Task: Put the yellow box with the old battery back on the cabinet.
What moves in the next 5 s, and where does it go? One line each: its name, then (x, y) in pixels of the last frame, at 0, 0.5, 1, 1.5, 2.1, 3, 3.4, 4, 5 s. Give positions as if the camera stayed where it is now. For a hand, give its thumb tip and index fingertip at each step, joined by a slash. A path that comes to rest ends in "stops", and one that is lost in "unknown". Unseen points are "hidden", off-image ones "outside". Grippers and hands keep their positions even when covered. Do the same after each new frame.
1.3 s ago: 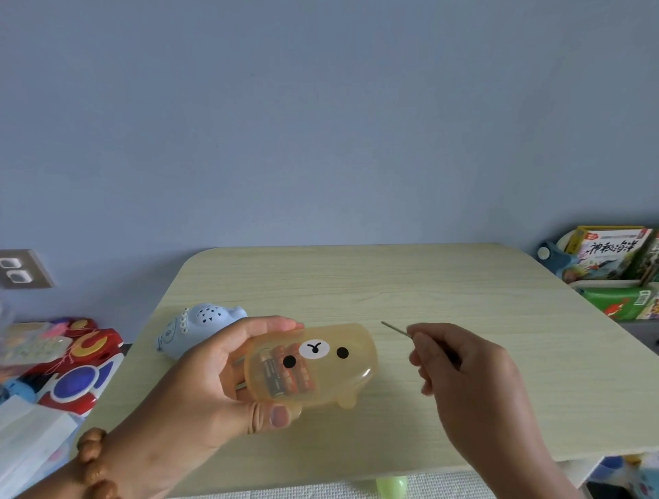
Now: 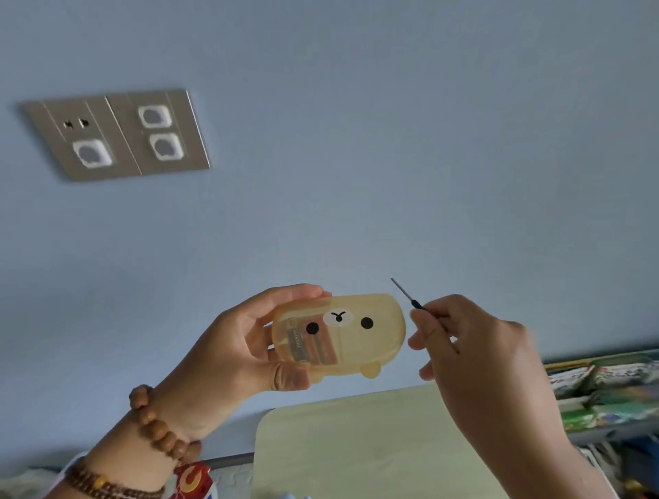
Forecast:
small black screwdriver: (416, 305) hidden hidden hidden hidden hidden hidden hidden outside

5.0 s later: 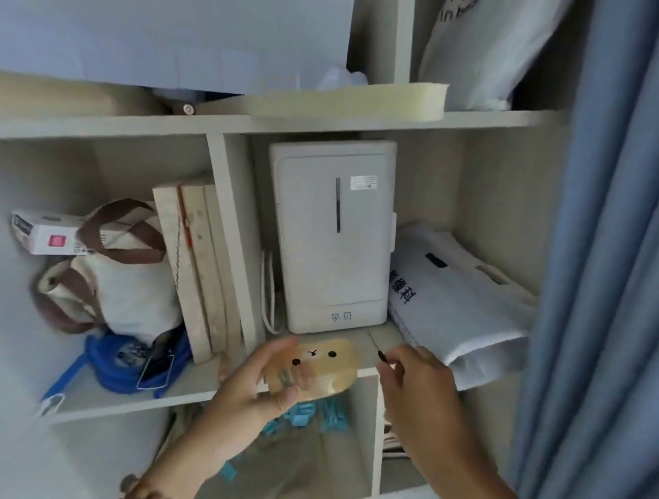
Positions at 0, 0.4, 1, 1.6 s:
yellow bear-face battery box: (312, 369) (326, 353) stops
small black screwdriver: (382, 356) (379, 341) stops
left hand: (302, 390)/(299, 341) (323, 359)/(309, 325) (312, 364)/(299, 321) (309, 364)/(298, 323)
right hand: (382, 358)/(382, 364) (378, 352)/(383, 359) (374, 406)/(387, 382) (363, 404)/(380, 383)

